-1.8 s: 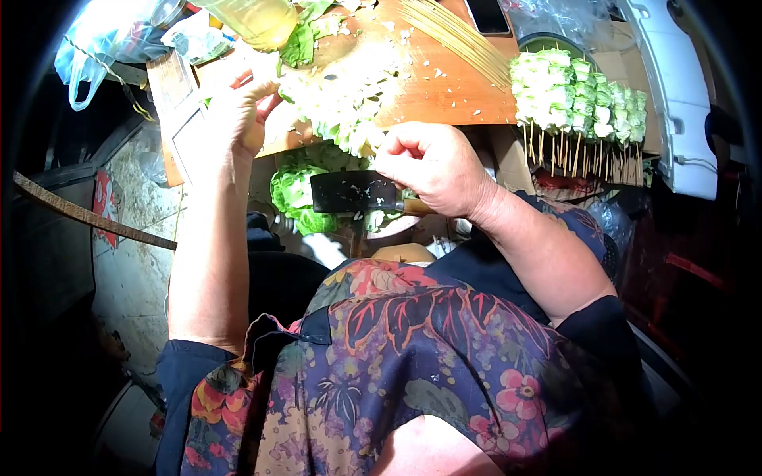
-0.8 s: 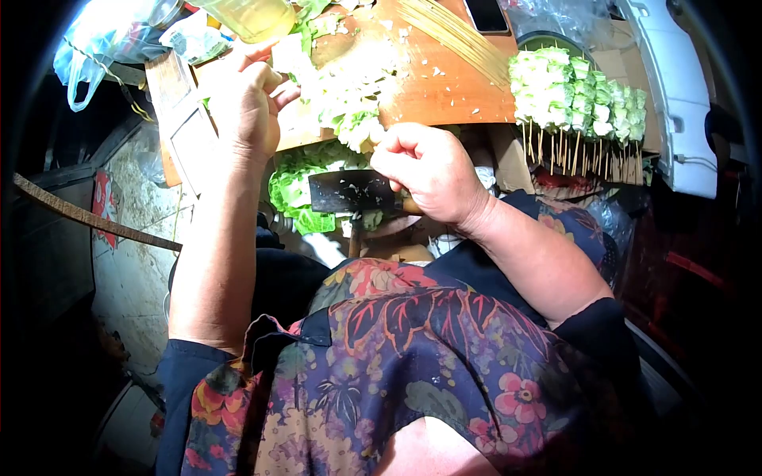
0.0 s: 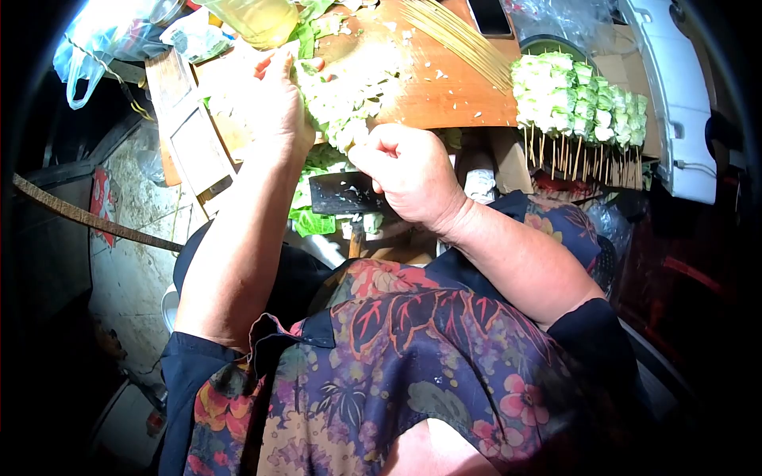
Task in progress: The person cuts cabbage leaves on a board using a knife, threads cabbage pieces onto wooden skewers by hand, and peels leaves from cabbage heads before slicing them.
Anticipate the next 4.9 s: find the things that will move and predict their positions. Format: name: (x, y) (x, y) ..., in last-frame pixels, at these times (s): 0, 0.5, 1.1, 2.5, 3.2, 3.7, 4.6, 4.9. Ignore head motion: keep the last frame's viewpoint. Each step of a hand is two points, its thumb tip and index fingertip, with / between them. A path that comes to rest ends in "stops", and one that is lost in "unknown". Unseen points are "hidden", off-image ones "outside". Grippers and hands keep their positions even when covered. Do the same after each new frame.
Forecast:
wooden skewer full of cabbage pieces: (326, 105) (341, 108) (346, 102) (420, 109) (590, 103) stops
left hand: (286, 47)/(280, 50) (282, 53)/(274, 55) (275, 70)/(273, 79) (326, 124)/(326, 93) (337, 174)/(341, 156) (338, 152)/(342, 136) (290, 116)/(288, 110) (301, 115)/(296, 114)
right hand: (357, 154)/(368, 170) (384, 157)/(396, 164) (393, 158)/(400, 167) (467, 206)/(463, 192) (604, 150)/(601, 147) (602, 150)/(601, 151) (438, 127)/(433, 115) (460, 93)/(456, 84)

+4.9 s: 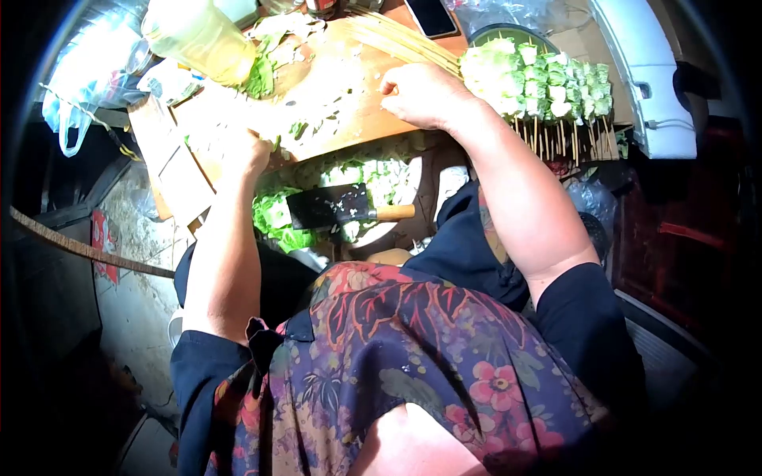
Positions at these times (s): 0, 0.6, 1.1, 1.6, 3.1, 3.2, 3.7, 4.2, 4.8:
wooden skewer with a few cabbage pieces: hidden hidden (390, 64) (336, 82) (284, 105) (284, 106) (296, 99) (298, 89) (285, 111)
small cabbage piece: hidden hidden hidden (294, 130) (240, 78) (241, 77) (276, 81) (304, 93) hidden
left hand: (265, 143)/(261, 142) (265, 140)/(254, 132) (291, 125)/(285, 124) (294, 136)/(290, 137) (244, 80)/(234, 68) (247, 79)/(235, 67) (272, 90)/(264, 72) (256, 93)/(259, 79) (264, 145)/(256, 141)
right hand: (394, 99)/(393, 91) (421, 72)/(423, 63) (417, 81)/(417, 77) (360, 101)/(375, 101) (325, 133)/(329, 132) (323, 131)/(329, 132) (318, 125)/(327, 132) (315, 107)/(324, 115) (308, 128)/(317, 133)

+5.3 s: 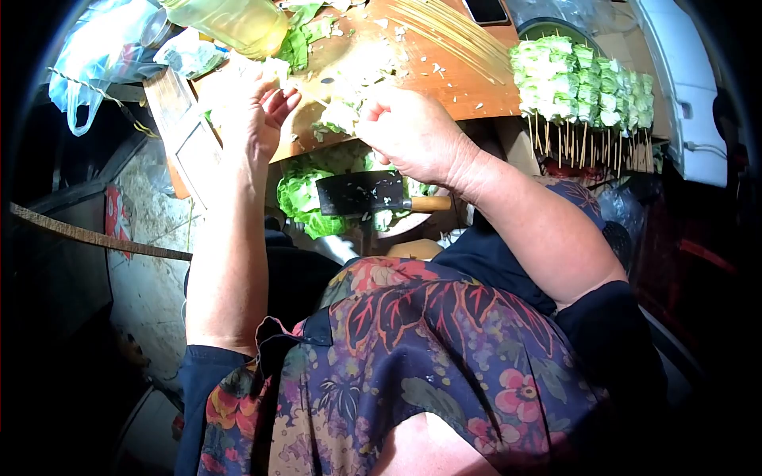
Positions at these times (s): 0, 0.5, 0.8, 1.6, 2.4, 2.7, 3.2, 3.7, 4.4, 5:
wooden skewer with a few cabbage pieces: (331, 109) (335, 111) (332, 109) (348, 90) (359, 73) (423, 53) (441, 56) stops
small cabbage piece: (276, 73) (285, 69) (277, 69) (341, 84) hidden hidden hidden hidden hidden hidden
left hand: (271, 79)/(262, 76) (272, 74)/(272, 72) (257, 73)/(269, 74) (321, 77)/(329, 70) (302, 72)/(309, 57) (320, 105)/(320, 92) (382, 192)/(382, 167) (389, 216)/(393, 201) (214, 390)/(209, 382) (230, 385)/(227, 384)
right hand: (362, 128)/(371, 132) (362, 127)/(373, 130) (357, 125)/(366, 131) (369, 105)/(376, 113) (379, 90)/(384, 99) (436, 71)/(439, 71) (363, 82)/(371, 61) (358, 133)/(344, 119) (391, 196)/(377, 183) (421, 208)/(411, 191)

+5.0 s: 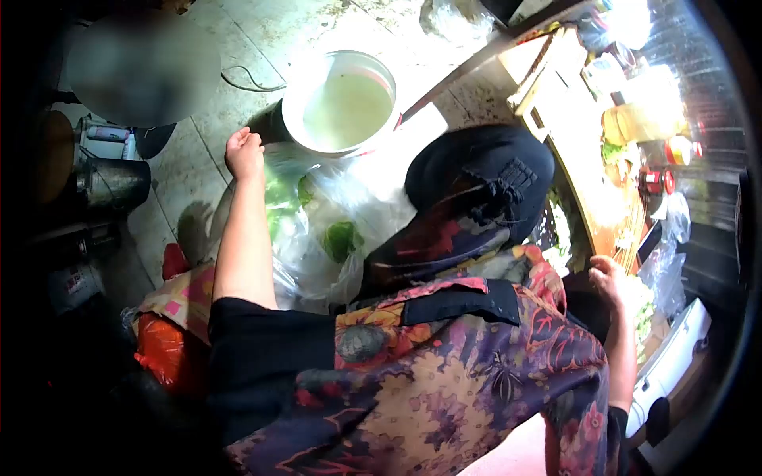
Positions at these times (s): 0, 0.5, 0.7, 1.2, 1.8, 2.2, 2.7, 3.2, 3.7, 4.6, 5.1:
cleaver with wooden handle: (539, 220) (539, 220) (539, 220) (539, 220) (539, 220) (539, 221) (532, 224) (540, 227) (565, 242) (556, 240) (557, 239)
head of cabbage: hidden hidden hidden hidden hidden (251, 103) (332, 34) (572, 222) (561, 233) stops
left hand: (256, 133)/(248, 128) (271, 114)/(261, 119) (272, 105)/(274, 112) (284, 98)/(284, 106) (298, 95)/(300, 102) (243, 101)/(245, 106) (296, 46)/(301, 37) (575, 211)/(568, 201) (573, 231)/(562, 215) (568, 224)/(569, 207) (566, 232)/(570, 217)
right hand: (592, 272)/(592, 262) (555, 262)/(553, 253) (550, 248)/(549, 242) (545, 226)/(544, 220) (536, 219)/(534, 215) (536, 238)/(533, 228) (540, 280)/(550, 274) (552, 273)/(550, 270) (562, 294)/(561, 292) (551, 300)/(559, 294) (552, 301)/(556, 297)

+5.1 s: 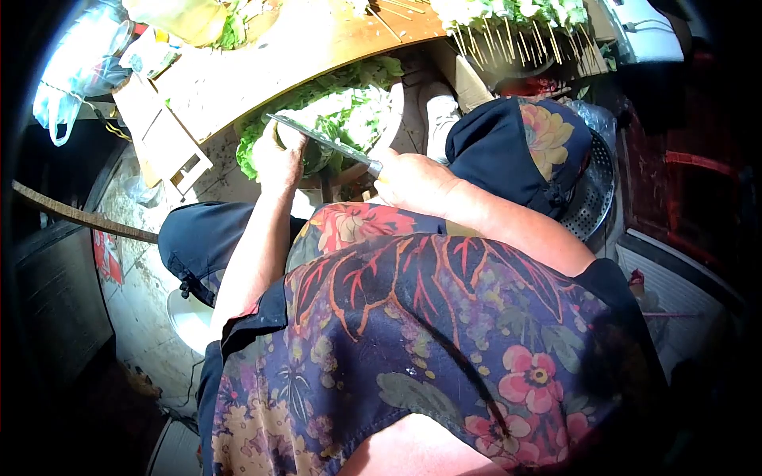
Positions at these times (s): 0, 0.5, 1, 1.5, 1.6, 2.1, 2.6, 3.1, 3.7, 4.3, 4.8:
cleaver with wooden handle: (317, 137) (304, 124) (320, 133) (316, 127) (323, 131) (322, 124) (319, 124) (324, 122) (318, 116) (338, 107) (336, 101)
head of cabbage: (300, 143) (306, 139) (310, 139) (312, 137) (309, 139) (299, 150) (302, 152) (293, 164) (261, 171) (290, 163) (327, 157)
left hand: (303, 130)/(288, 118) (311, 134)/(279, 122) (310, 135)/(281, 120) (314, 137)/(282, 119) (312, 136)/(282, 121) (294, 149)/(263, 146) (294, 154)/(288, 155) (280, 176)/(280, 162) (217, 198)/(252, 163) (257, 198)/(273, 160) (285, 153)/(287, 127)
right hand: (380, 187)/(386, 166) (360, 160)/(360, 156) (380, 182)/(379, 178) (369, 168)/(368, 159) (378, 174)/(376, 164) (370, 160)/(371, 151) (370, 161)/(369, 155) (369, 156)/(371, 150) (366, 158)/(366, 148) (351, 140)/(353, 116) (335, 167)/(341, 126)

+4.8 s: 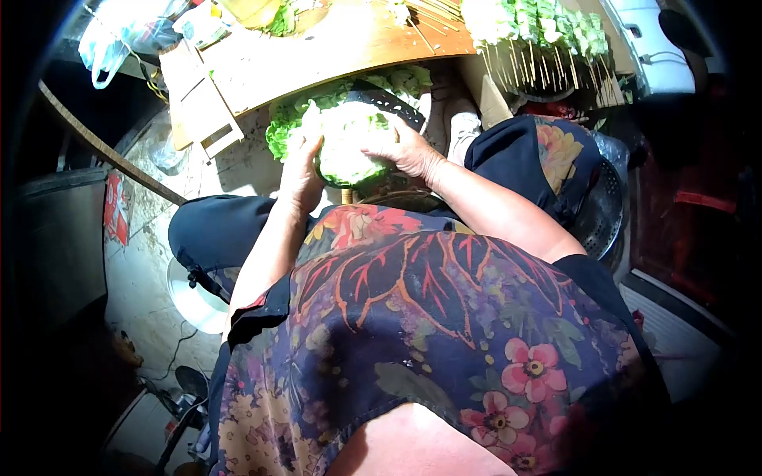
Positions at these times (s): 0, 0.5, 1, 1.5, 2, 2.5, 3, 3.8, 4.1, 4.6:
head of cabbage: (355, 143) (369, 129) (384, 115) (398, 103) (396, 114) (366, 153) (338, 149) (297, 132) (270, 131) (278, 126)
large pale cabbage leaf: hidden hidden hidden hidden hidden hidden hidden (344, 137) (341, 146) (334, 149)
left hand: (318, 130)/(323, 111) (299, 125)/(305, 123) (346, 130)/(335, 100) (311, 124)/(308, 116) (331, 125)/(324, 110) (363, 165)/(339, 120) (314, 150)/(333, 120) (256, 144)/(287, 117) (232, 148)/(269, 117) (241, 140)/(275, 110)
right hand: (361, 152)/(371, 119) (391, 126)/(383, 112) (409, 118)/(401, 102) (434, 94)/(401, 93) (429, 103)/(402, 104) (378, 157)/(380, 119) (373, 149)/(371, 108) (374, 134)/(373, 137) (371, 157)/(372, 166) (380, 143)/(384, 134)

